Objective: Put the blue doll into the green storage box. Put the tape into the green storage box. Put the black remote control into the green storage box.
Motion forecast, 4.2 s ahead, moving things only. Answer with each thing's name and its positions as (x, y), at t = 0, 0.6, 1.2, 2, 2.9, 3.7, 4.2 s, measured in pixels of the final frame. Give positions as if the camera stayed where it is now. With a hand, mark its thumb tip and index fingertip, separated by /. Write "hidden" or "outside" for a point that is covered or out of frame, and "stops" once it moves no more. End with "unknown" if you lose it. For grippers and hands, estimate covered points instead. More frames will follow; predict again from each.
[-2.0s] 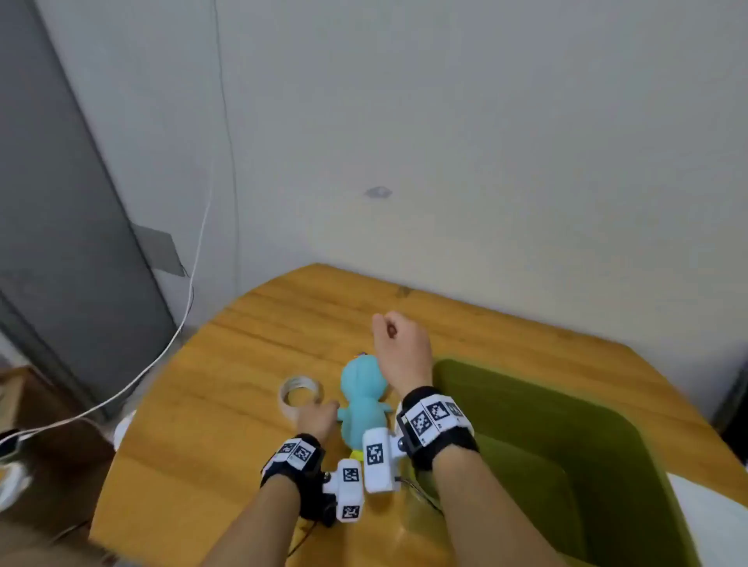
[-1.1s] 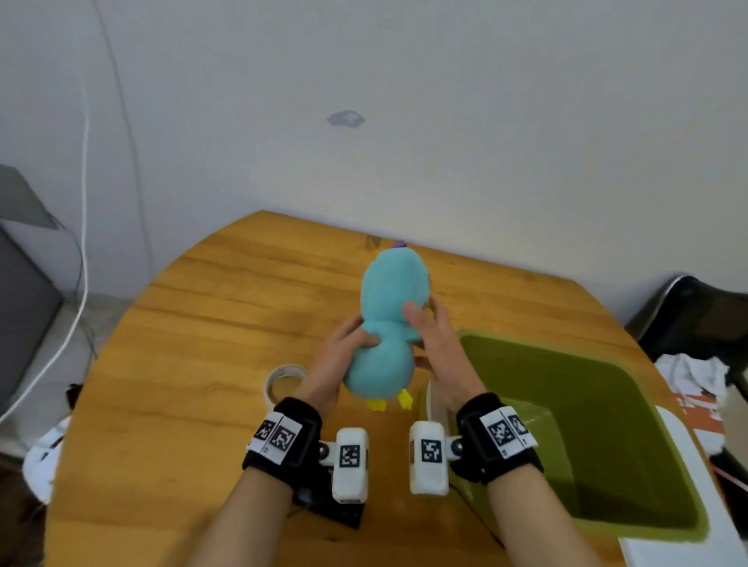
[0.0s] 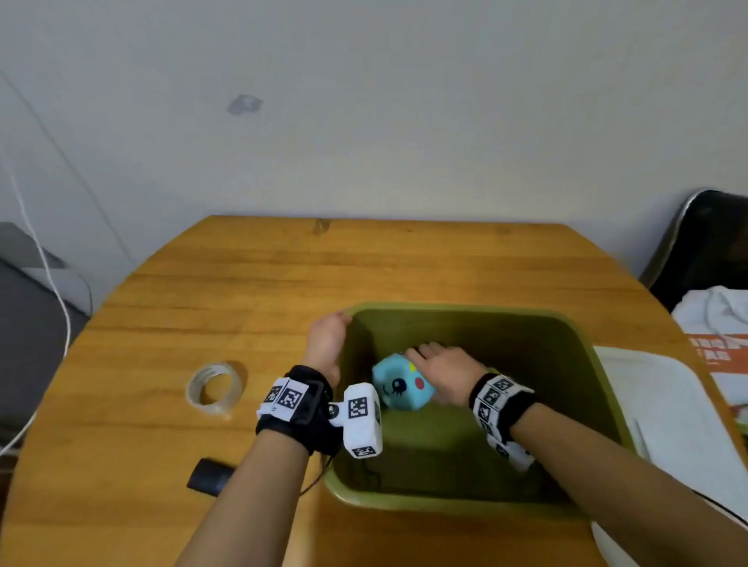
blue plush doll: (409, 383) (397, 386) (424, 392) stops
roll of tape: (215, 387) (215, 387) (281, 359) (399, 309) hidden hidden (505, 393)
black remote control: (220, 479) (220, 479) (220, 479) (220, 479) (220, 479) (232, 480) (203, 413)
left hand: (346, 322)/(359, 318) (322, 319)/(336, 317) (236, 370)/(209, 361) (315, 271)/(341, 286) (351, 305)/(359, 311) (219, 462)/(202, 462) (212, 372)/(204, 354)
right hand: (434, 399)/(409, 356) (417, 413)/(401, 354) (347, 325)/(359, 310) (346, 349)/(378, 274) (482, 401)/(498, 368) (332, 289)/(356, 304) (191, 403)/(211, 348)

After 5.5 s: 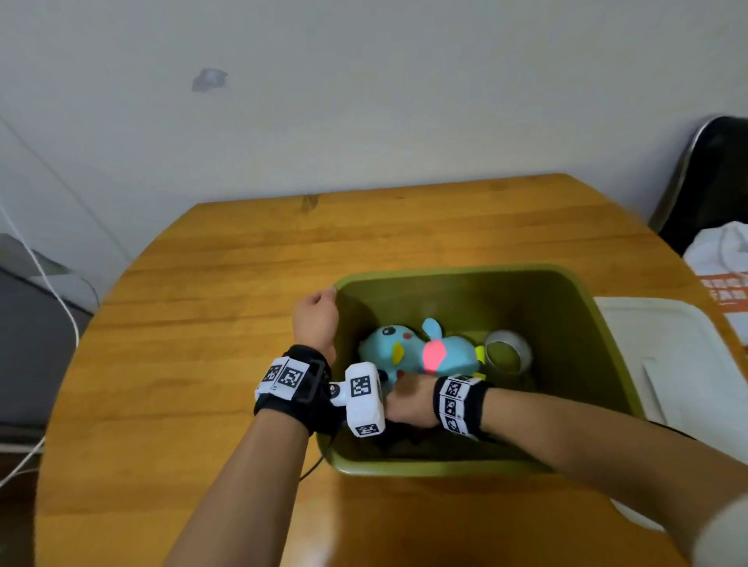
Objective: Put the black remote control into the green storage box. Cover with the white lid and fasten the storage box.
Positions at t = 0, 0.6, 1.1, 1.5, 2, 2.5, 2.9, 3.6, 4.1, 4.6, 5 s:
black remote control: (403, 435) (423, 418) (423, 418) (423, 418) (423, 418) (423, 418) (423, 418) hidden hidden hidden hidden
white box lid: (678, 386) (678, 386) (678, 386) (678, 386) (672, 412) (691, 334) (628, 270) (453, 361) (467, 371) stops
left hand: (331, 290)/(337, 300) (336, 285)/(334, 277) (512, 260)/(500, 279) (510, 258)/(495, 277) (507, 258)/(494, 277) (511, 259)/(496, 277) (473, 239)/(489, 245) (324, 275)/(326, 276) (346, 308)/(343, 299) (349, 334)/(334, 361) (349, 338)/(308, 357)
right hand: (409, 405)/(410, 406) (403, 345)/(416, 345) (547, 266)/(553, 282) (676, 275)/(662, 288) (648, 363)/(669, 363) (684, 310)/(709, 303) (615, 246)/(627, 216) (433, 345)/(417, 327) (451, 363)/(436, 343) (467, 338)/(465, 311) (572, 308)/(594, 290)

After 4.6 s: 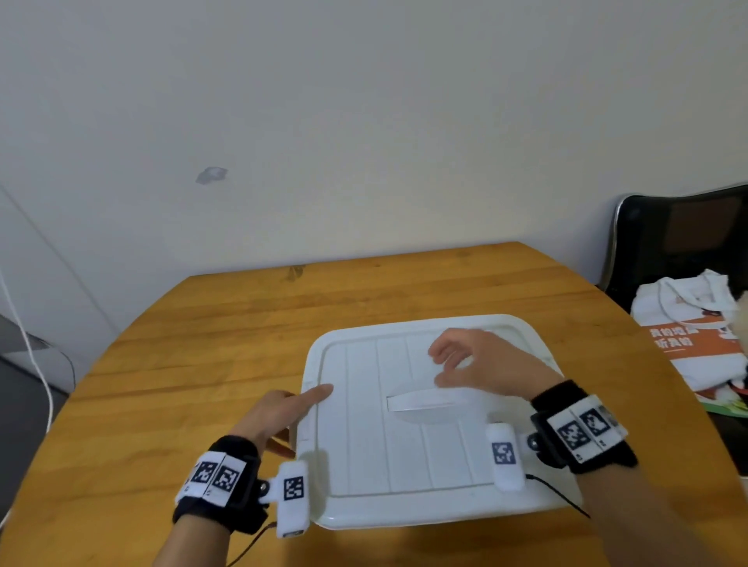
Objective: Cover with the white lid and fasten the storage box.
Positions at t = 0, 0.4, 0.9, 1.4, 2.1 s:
left hand: (331, 387)/(317, 416) (330, 391)/(292, 413) (330, 393)/(294, 420) (330, 392)/(293, 418) (323, 394)/(311, 430)
right hand: (433, 383)/(431, 360) (521, 354)/(539, 338) (533, 377)/(566, 390) (536, 379)/(566, 384) (542, 362)/(564, 363)

